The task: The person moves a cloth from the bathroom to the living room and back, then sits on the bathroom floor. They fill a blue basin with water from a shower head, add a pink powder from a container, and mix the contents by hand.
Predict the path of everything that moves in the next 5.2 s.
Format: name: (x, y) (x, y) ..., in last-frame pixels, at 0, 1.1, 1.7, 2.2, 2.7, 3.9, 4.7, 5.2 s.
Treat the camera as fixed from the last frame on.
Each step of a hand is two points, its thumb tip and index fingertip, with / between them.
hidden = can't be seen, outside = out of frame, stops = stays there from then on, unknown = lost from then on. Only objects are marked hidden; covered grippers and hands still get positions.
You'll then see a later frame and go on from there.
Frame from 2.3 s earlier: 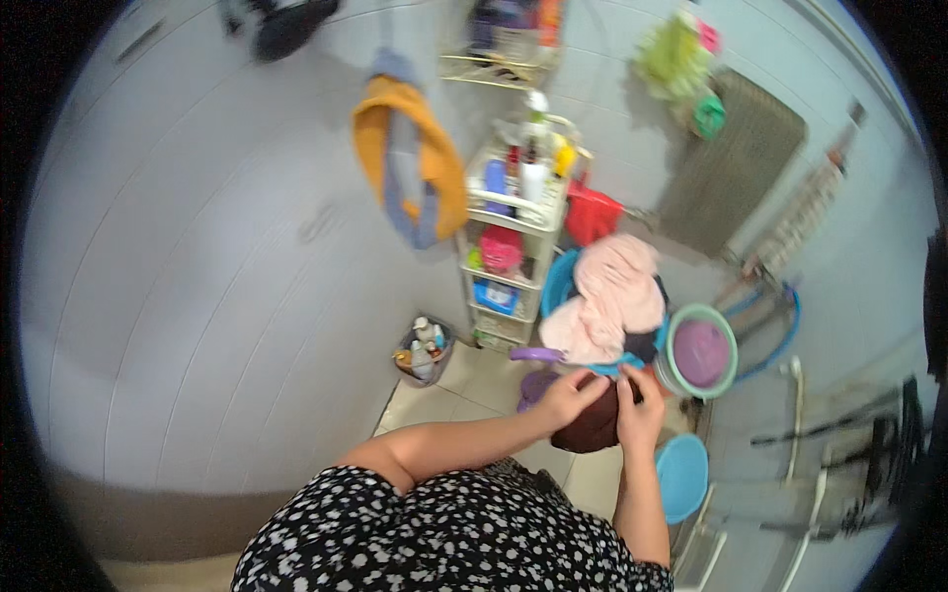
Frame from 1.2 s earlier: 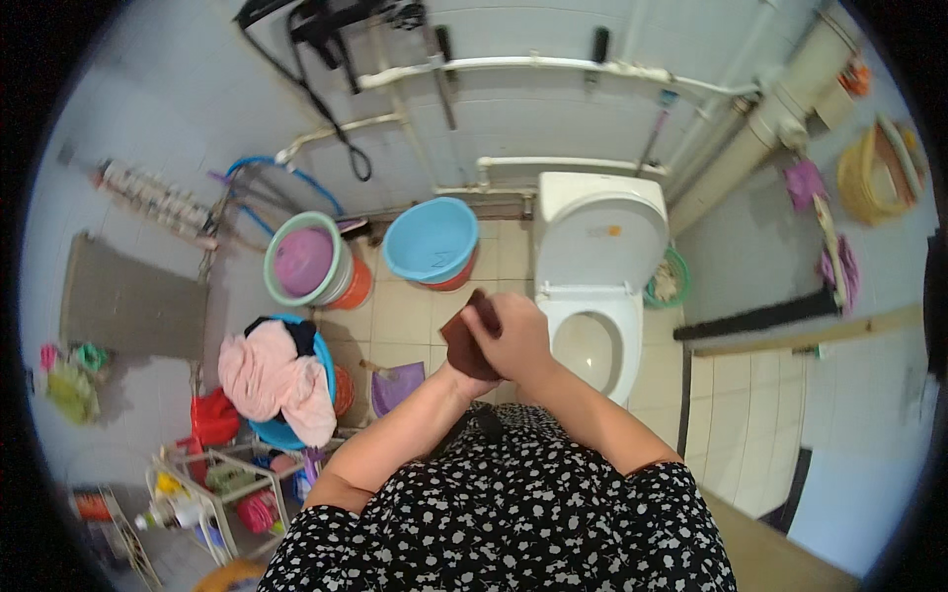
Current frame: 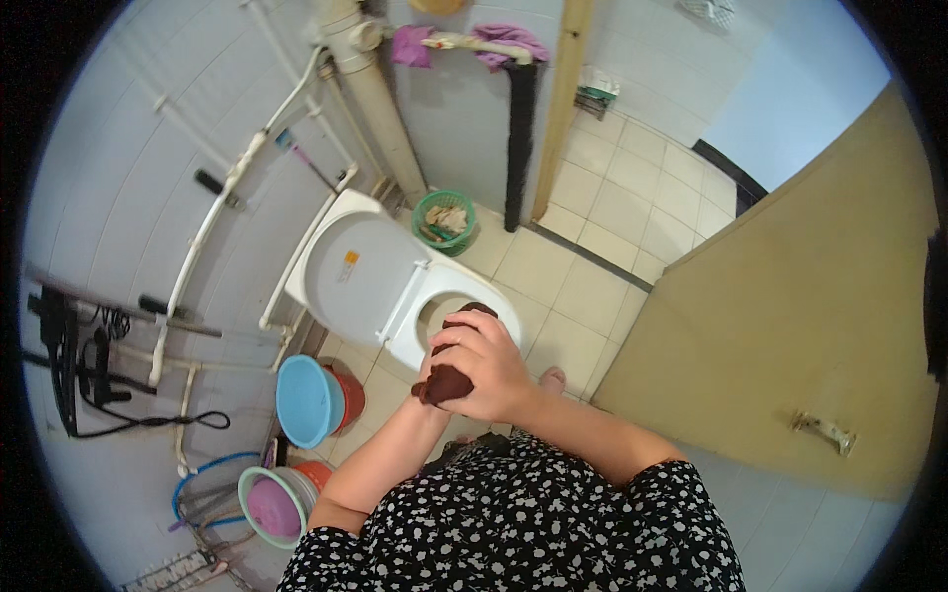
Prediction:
dark brown cloth: (449, 376) (667, 149) (699, 103) (679, 69) (651, 39) (644, 50) (640, 73) (679, 106)
left hand: (451, 326)/(477, 315) (656, 131)/(668, 150) (686, 94)/(694, 104) (667, 64)/(674, 72) (635, 33)/(640, 39) (646, 46)/(633, 53) (646, 78)/(631, 85) (691, 114)/(674, 122)
right hand: (444, 390)/(441, 361) (677, 134)/(672, 132) (710, 94)/(703, 94) (686, 60)/(680, 61) (655, 31)/(644, 32) (638, 44)/(626, 46) (634, 62)/(624, 70) (672, 90)/(665, 101)

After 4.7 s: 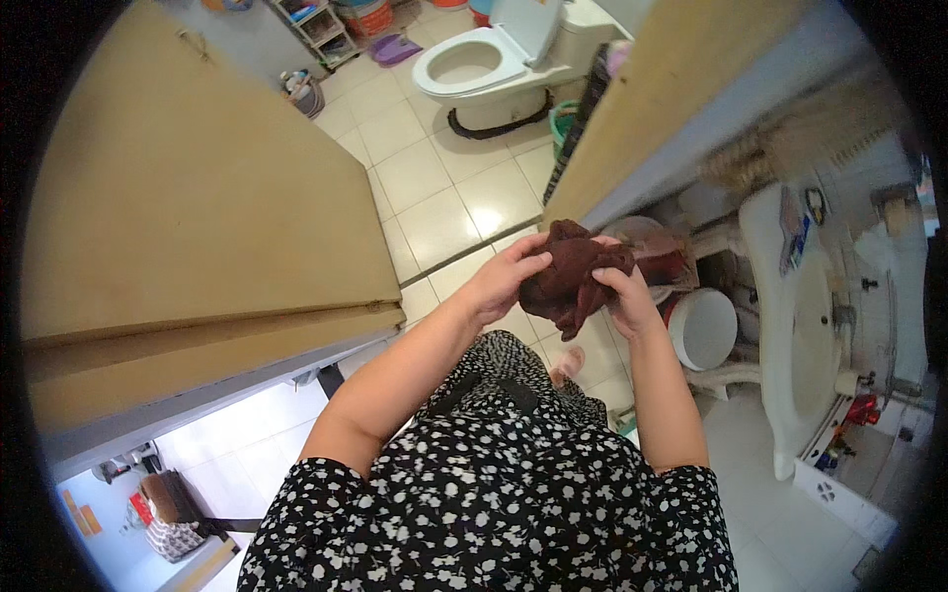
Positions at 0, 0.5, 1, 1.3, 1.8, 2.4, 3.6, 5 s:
dark brown cloth: (572, 275) (440, 198) (324, 262) (373, 325) (291, 526) (298, 580) (164, 510) (91, 361)
left hand: (549, 255)/(559, 239) (407, 178)/(427, 164) (314, 247)/(334, 222) (332, 326)/(347, 314) (267, 525)/(262, 499) outside/(289, 585) (170, 520)/(165, 514) (88, 361)/(91, 357)
right hand: (598, 273)/(592, 245) (462, 180)/(457, 159) (307, 308)/(294, 274) (375, 273)/(348, 292) (289, 535)/(284, 538) (270, 571)/(269, 565) (155, 504)/(151, 498) (85, 353)/(89, 356)

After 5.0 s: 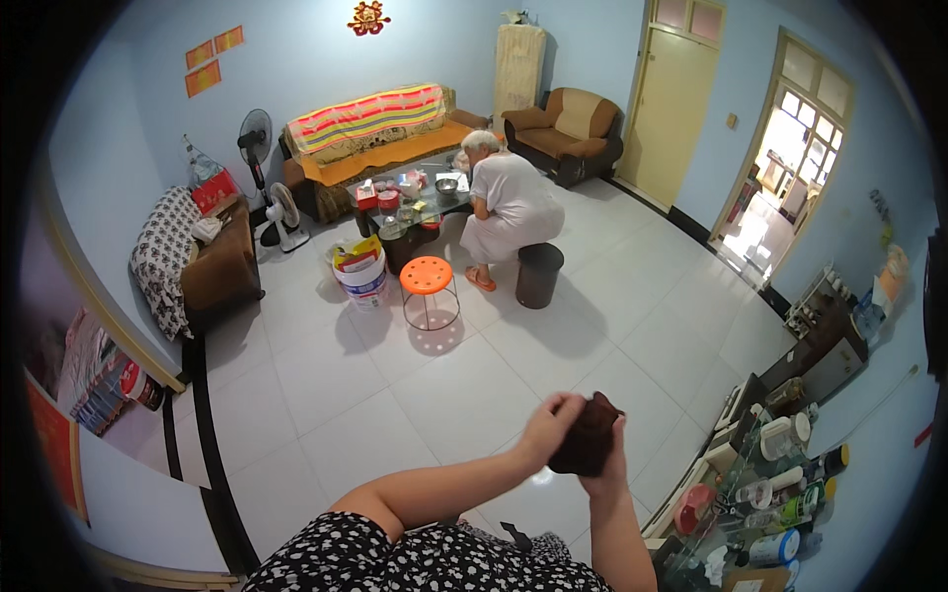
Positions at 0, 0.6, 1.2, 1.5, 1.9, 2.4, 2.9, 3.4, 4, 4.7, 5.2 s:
dark brown cloth: (587, 435) (683, 307) (742, 243) (756, 230) (783, 235) (797, 225) (817, 230) (828, 232) (840, 223) (838, 219) (809, 213)
left hand: (577, 398)/(581, 403) (688, 295)/(695, 302) (738, 227)/(738, 228) (758, 227)/(762, 239) (778, 226)/(782, 232) (794, 225)/(797, 231) (816, 231)/(819, 233) (826, 228)/(827, 229) (837, 219)/(838, 221) (836, 215)/(836, 217) (800, 213)/(800, 212)
right hand: (620, 417)/(591, 403) (685, 300)/(693, 296) (753, 246)/(747, 243) (754, 226)/(758, 223) (790, 230)/(791, 232) (799, 219)/(801, 218) (816, 226)/(817, 226) (834, 228)/(833, 228) (846, 220)/(848, 212) (843, 211)/(845, 207) (817, 215)/(818, 212)

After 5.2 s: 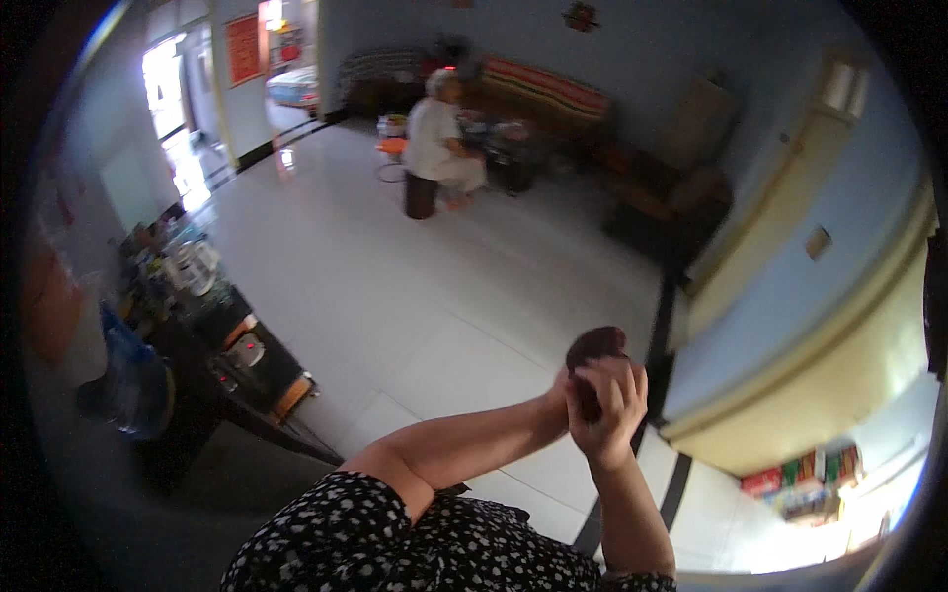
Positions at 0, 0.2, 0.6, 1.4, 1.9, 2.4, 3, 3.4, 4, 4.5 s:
dark brown cloth: (595, 363) (444, 259) (324, 221) (248, 175) (246, 149) (222, 124) (198, 134) (173, 135) (139, 167) (114, 182)
left hand: (595, 351)/(602, 351) (414, 251)/(433, 249) (295, 218)/(292, 213) (235, 176)/(245, 165) (230, 150)/(239, 143) (215, 129)/(223, 125) (191, 136)/(192, 137) (166, 142)/(171, 136) (133, 169)/(132, 172) (109, 189)/(111, 190)
right hand: (579, 381)/(587, 368) (457, 209)/(450, 214) (346, 196)/(326, 207) (254, 178)/(251, 171) (258, 136)/(249, 145) (221, 127)/(223, 123) (204, 123)/(200, 129) (175, 131)/(174, 130) (139, 161)/(138, 166) (113, 175)/(112, 176)

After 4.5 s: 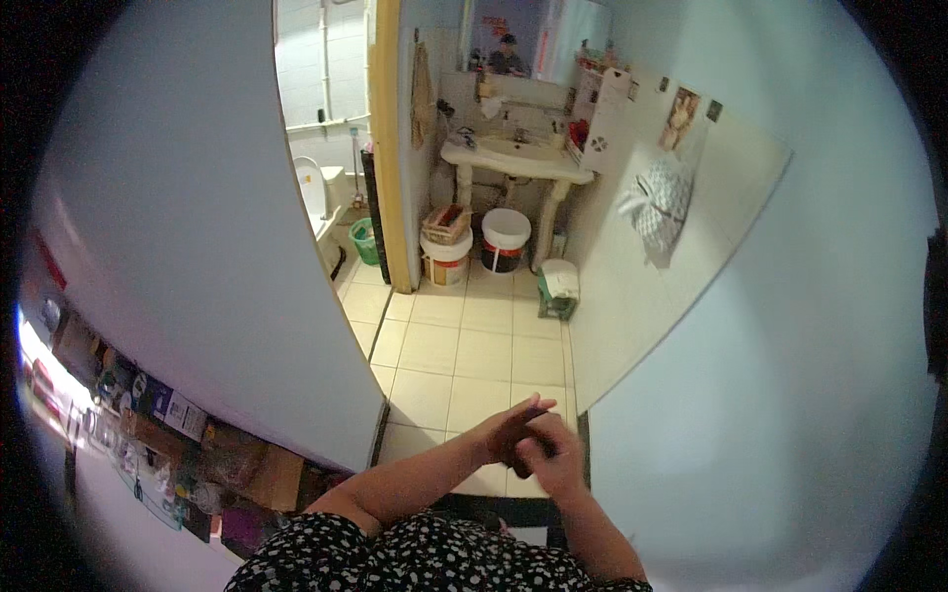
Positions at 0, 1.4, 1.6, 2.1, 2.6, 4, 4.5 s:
dark brown cloth: (520, 438) (518, 202) (528, 203) (527, 183) (546, 179) (517, 190) (490, 196)
left hand: (532, 399)/(556, 409) (500, 191)/(511, 197) (514, 184)/(526, 193) (510, 176)/(518, 184) (531, 178)/(532, 181) (503, 190)/(503, 193) (479, 203)/(478, 204)
right hand: (518, 439)/(527, 432) (520, 177)/(518, 188) (529, 186)/(522, 195) (528, 169)/(528, 173) (551, 166)/(551, 172) (519, 174)/(521, 182) (488, 179)/(485, 184)

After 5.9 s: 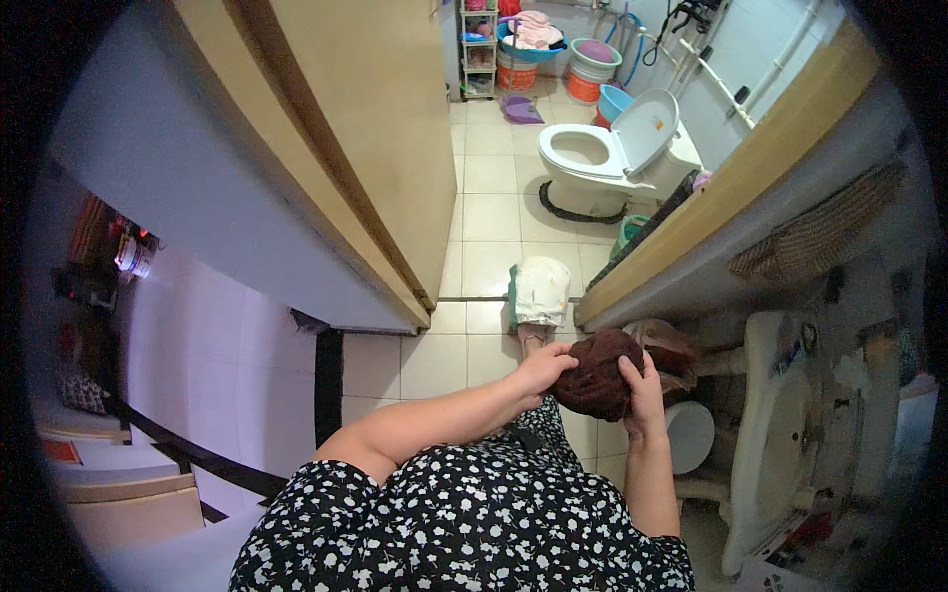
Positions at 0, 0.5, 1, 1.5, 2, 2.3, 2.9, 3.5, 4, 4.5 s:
dark brown cloth: (597, 374) (625, 366) (644, 321) (621, 223) (575, 161) (565, 178) (545, 131) (587, 101) (580, 97) (560, 87)
left hand: (576, 362)/(584, 354) (602, 346)/(610, 344) (648, 284)/(647, 297) (613, 202)/(614, 215) (570, 140)/(576, 156) (563, 158)/(567, 172) (529, 116)/(533, 123) (534, 111)/(534, 114) (528, 104)/(531, 109) (492, 91)/(496, 96)
right hand: (622, 356)/(620, 344) (661, 353)/(654, 342) (671, 308)/(661, 302) (639, 207)/(641, 205) (591, 149)/(596, 153) (583, 166)/(588, 169) (562, 118)/(563, 124) (595, 89)/(594, 94) (588, 86)/(588, 91) (571, 75)/(572, 82)

